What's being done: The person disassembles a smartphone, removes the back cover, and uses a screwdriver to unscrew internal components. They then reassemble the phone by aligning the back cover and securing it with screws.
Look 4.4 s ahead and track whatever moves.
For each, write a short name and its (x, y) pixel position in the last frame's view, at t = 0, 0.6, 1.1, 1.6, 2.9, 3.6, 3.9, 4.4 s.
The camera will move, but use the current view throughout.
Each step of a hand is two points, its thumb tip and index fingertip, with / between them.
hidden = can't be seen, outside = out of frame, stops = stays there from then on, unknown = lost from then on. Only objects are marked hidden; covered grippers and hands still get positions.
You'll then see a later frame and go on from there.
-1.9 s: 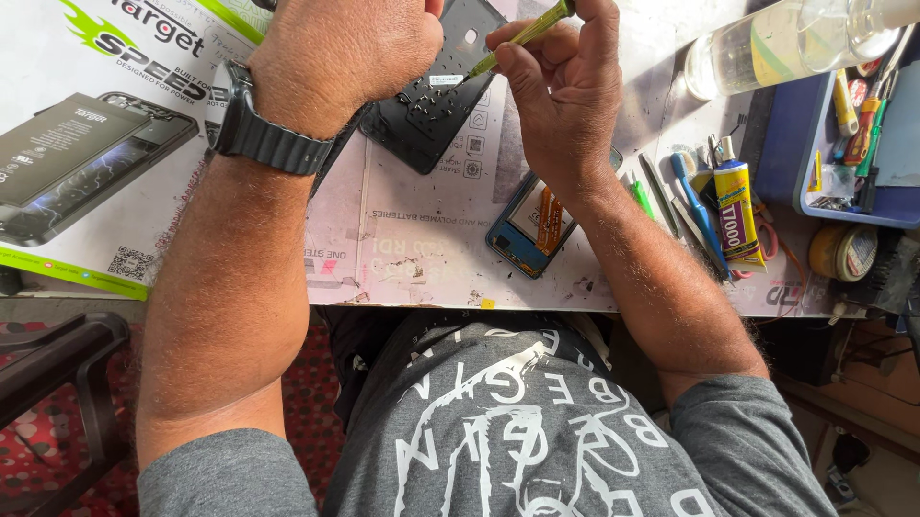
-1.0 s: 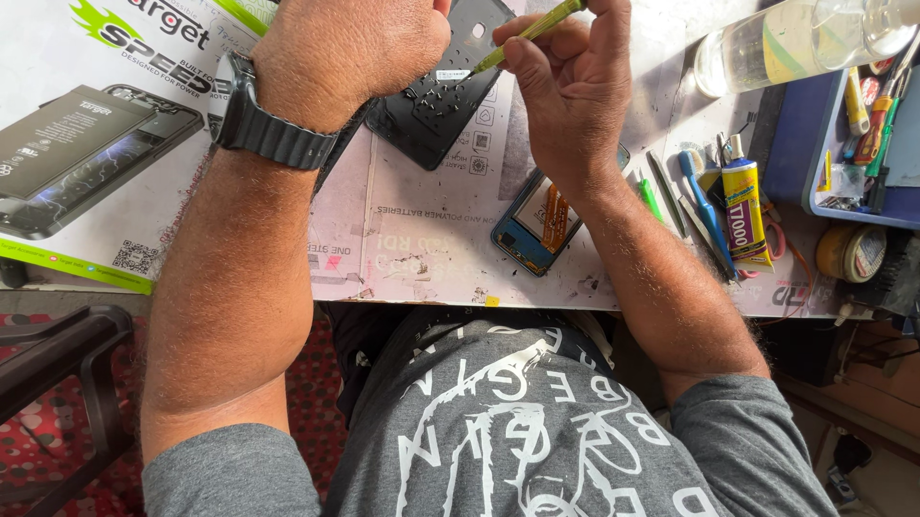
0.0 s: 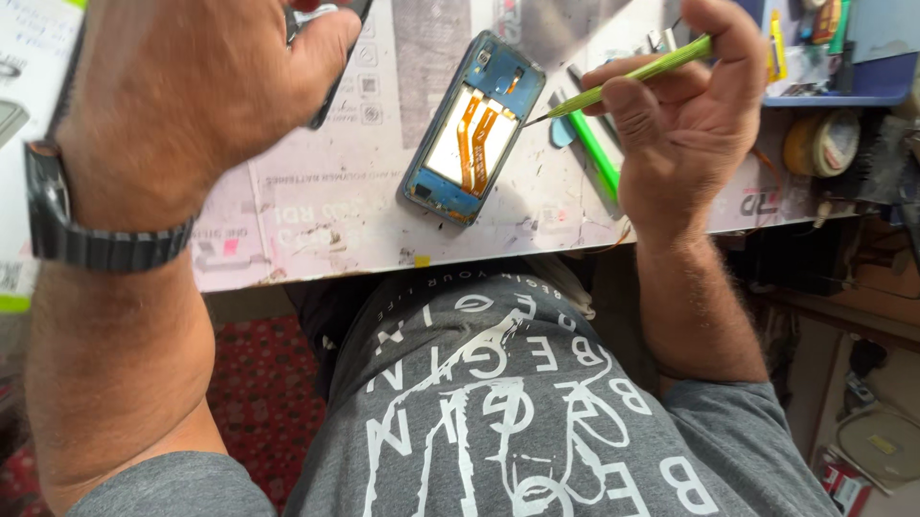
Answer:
green precision screwdriver: (625, 80) (479, 132) (479, 183) (661, 208) (853, 193) (852, 197) (845, 198) (846, 224)
right hand: (602, 87)/(676, 18) (467, 143)/(503, 74) (498, 205)/(520, 192) (662, 231)/(675, 206) (836, 208)/(852, 210) (844, 209)/(860, 209) (834, 214)/(850, 219) (839, 236)/(854, 242)

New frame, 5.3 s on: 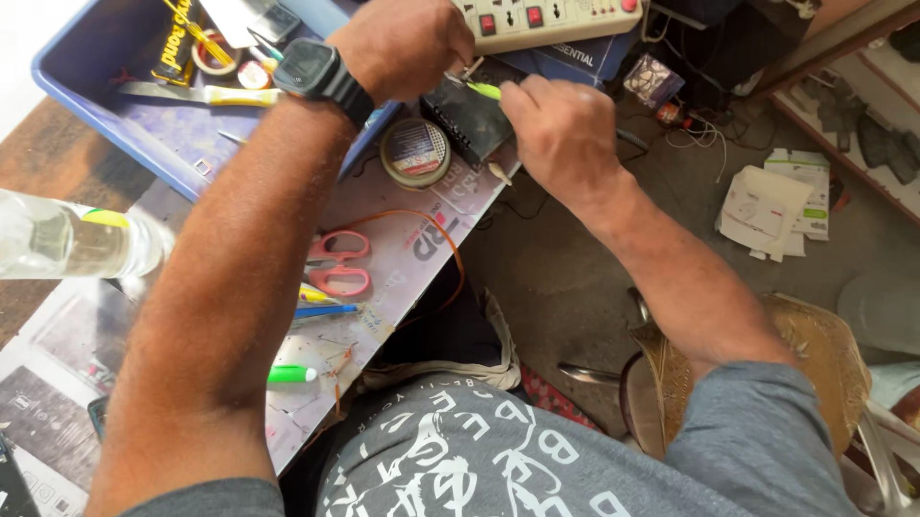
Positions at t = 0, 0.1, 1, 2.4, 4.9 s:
green precision screwdriver: (490, 92) (496, 100) (500, 101) (493, 93) (52, 459)
right hand: (516, 97)/(515, 101) (512, 99)/(513, 102) (509, 112)/(513, 106) (502, 109)/(504, 103) (71, 450)/outside

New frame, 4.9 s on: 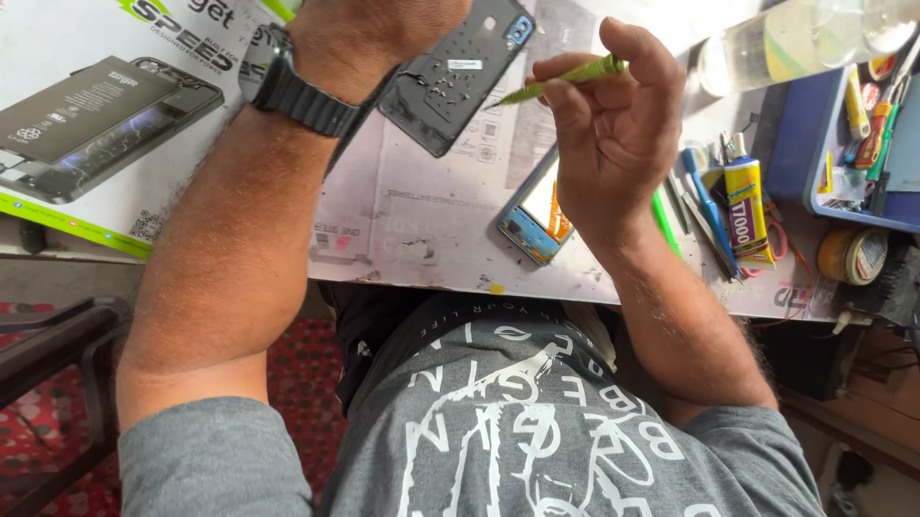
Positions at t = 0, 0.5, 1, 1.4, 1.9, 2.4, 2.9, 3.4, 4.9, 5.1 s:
green precision screwdriver: (563, 79) (530, 45) (575, 53) (622, 57) (625, 50) (634, 76) (629, 77) (636, 86) (682, 153) (683, 153)
tiny screw: hidden hidden hidden (519, 101) (531, 87) (530, 95) (528, 97) (534, 93) (619, 143) (617, 145)
right hand: (558, 87)/(615, 32) (523, 50)/(566, 7) (570, 53)/(632, 3) (650, 46)/(694, 2) (657, 36)/(696, 0) (650, 74)/(718, 41) (645, 72)/(709, 42) (639, 86)/(715, 65) (673, 157)/(742, 133) (673, 160)/(741, 135)

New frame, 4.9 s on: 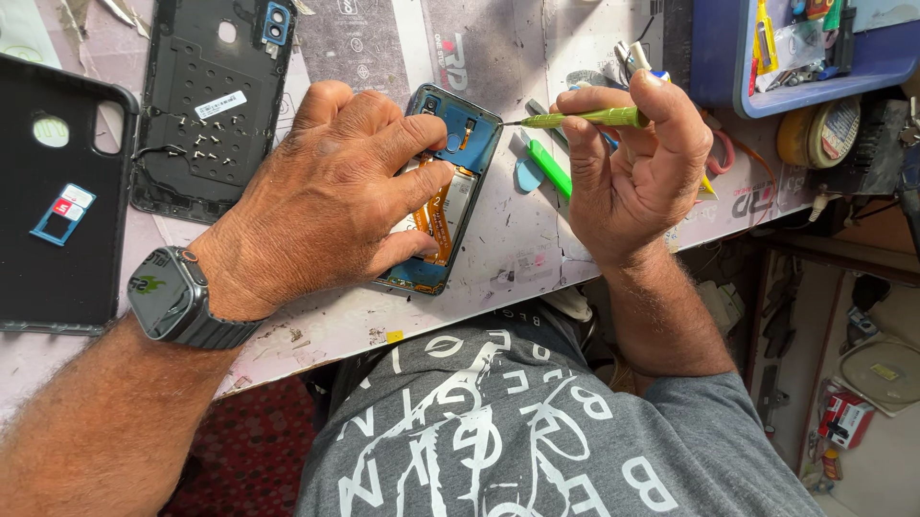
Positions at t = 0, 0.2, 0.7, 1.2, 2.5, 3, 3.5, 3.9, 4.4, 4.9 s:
green precision screwdriver: (582, 119) (584, 118) (575, 122) (578, 117) (568, 138) (553, 139) (542, 152) (567, 140) (517, 156) (542, 137)
tiny screw: (505, 124) (504, 124) (506, 123) (507, 122) hidden (443, 176) (431, 174) hidden hidden hidden
left hand: (420, 244)/(444, 174) (419, 244)/(444, 175) (419, 258)/(445, 173) (415, 253)/(446, 163) (431, 188)/(434, 153) (431, 184)/(426, 174) (424, 177)/(413, 180) (423, 172)/(410, 180) (422, 170)/(409, 173) (426, 170)/(418, 170)
right hand: (575, 123)/(645, 84) (578, 124)/(645, 86) (559, 121)/(613, 81) (563, 123)/(614, 85) (572, 138)/(643, 85) (561, 144)/(633, 90) (551, 159)/(630, 103) (538, 144)/(588, 92) (470, 155)/(465, 155) (492, 147)/(490, 143)

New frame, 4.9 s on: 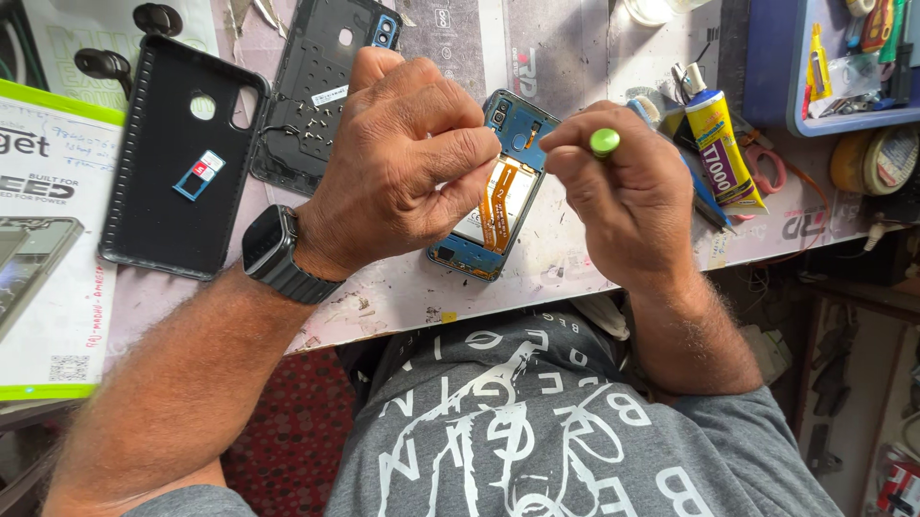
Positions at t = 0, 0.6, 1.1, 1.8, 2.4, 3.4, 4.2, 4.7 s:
green precision screwdriver: (601, 144) (551, 137) (565, 145) (541, 146) (566, 131) (562, 129) (659, 120) (677, 152)
tiny screw: hidden hidden hidden hidden hidden hidden (495, 125) (513, 138)
left hand: (492, 165)/(485, 164) (500, 165)/(502, 159) (507, 165)/(501, 162) (484, 134)/(486, 145) (521, 172)/(526, 156) (520, 148)/(512, 139) (489, 128)/(475, 126) (502, 140)/(484, 88)
right hand: (554, 149)/(551, 146) (522, 152)/(507, 151) (527, 159)/(517, 160) (501, 152)/(507, 153) (540, 154)/(521, 164) (533, 140)/(527, 152) (658, 131)/(652, 101) (700, 162)/(725, 121)

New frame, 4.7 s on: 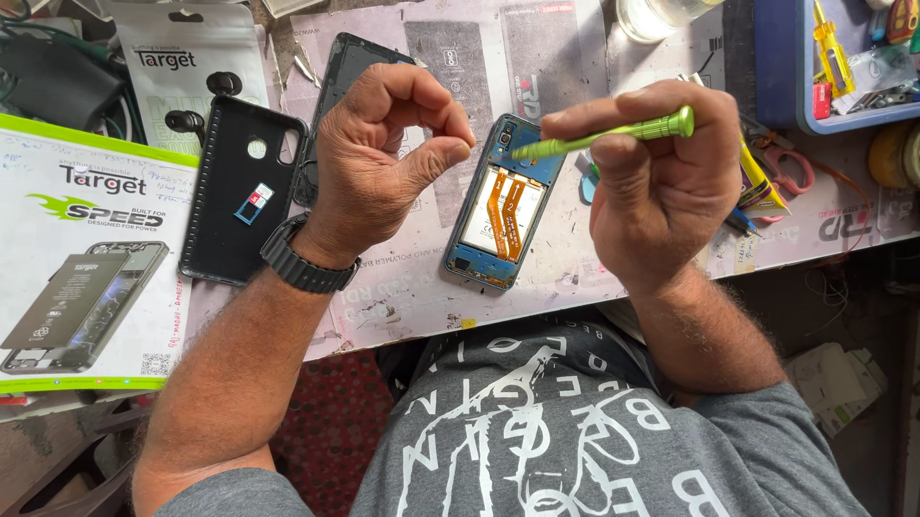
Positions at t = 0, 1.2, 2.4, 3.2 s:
green precision screwdriver: (597, 139) (580, 144) (613, 139) (617, 134)
tiny screw: (473, 146) (472, 153) (542, 151) (547, 147)
left hand: (465, 149)/(442, 108) (466, 158)/(434, 92) (488, 256)/(496, 179) (482, 256)/(496, 175)
right hand: (613, 145)/(636, 109) (591, 149)/(663, 106) (614, 139)/(667, 102) (617, 136)/(668, 97)

